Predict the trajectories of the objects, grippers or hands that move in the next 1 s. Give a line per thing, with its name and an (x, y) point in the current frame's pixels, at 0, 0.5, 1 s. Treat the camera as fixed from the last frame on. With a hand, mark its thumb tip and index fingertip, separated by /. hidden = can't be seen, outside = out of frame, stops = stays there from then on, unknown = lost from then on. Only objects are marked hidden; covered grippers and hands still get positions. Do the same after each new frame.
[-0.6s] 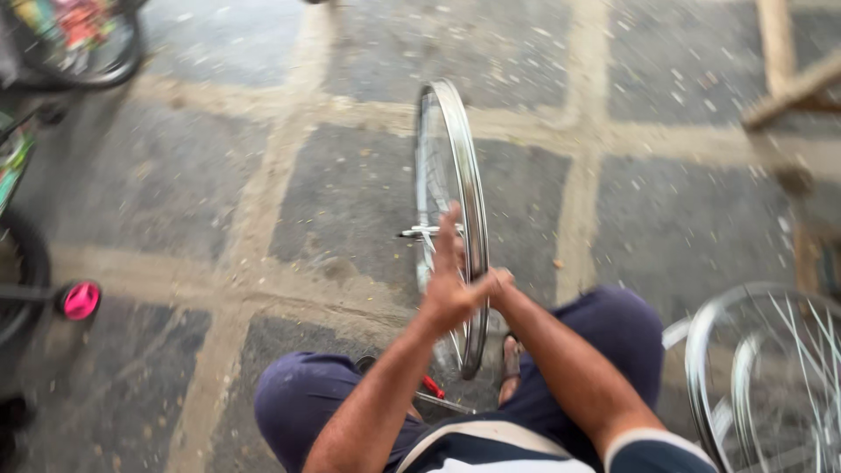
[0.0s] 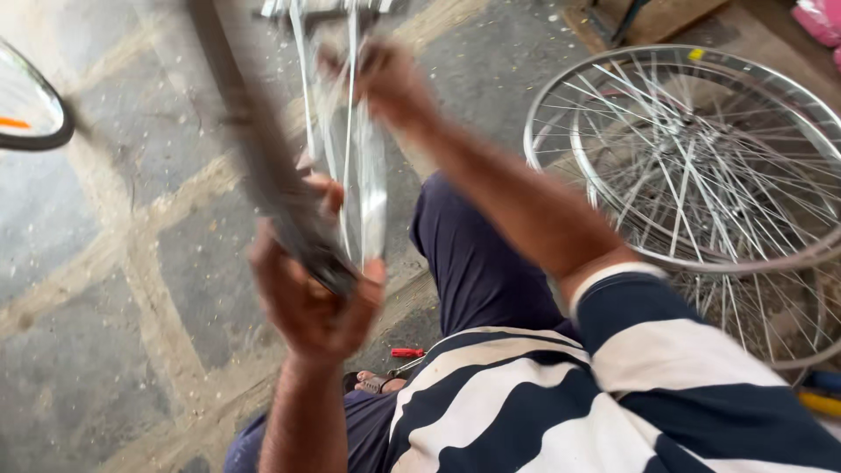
silver spoked bicycle wheel without tire: (322, 53) (740, 98) (748, 192)
left hand: (377, 265)/(294, 209) (349, 270)/(337, 244) (350, 289)/(338, 267)
right hand: (357, 131)/(370, 110) (765, 129)/(821, 98) (731, 215)/(790, 225)

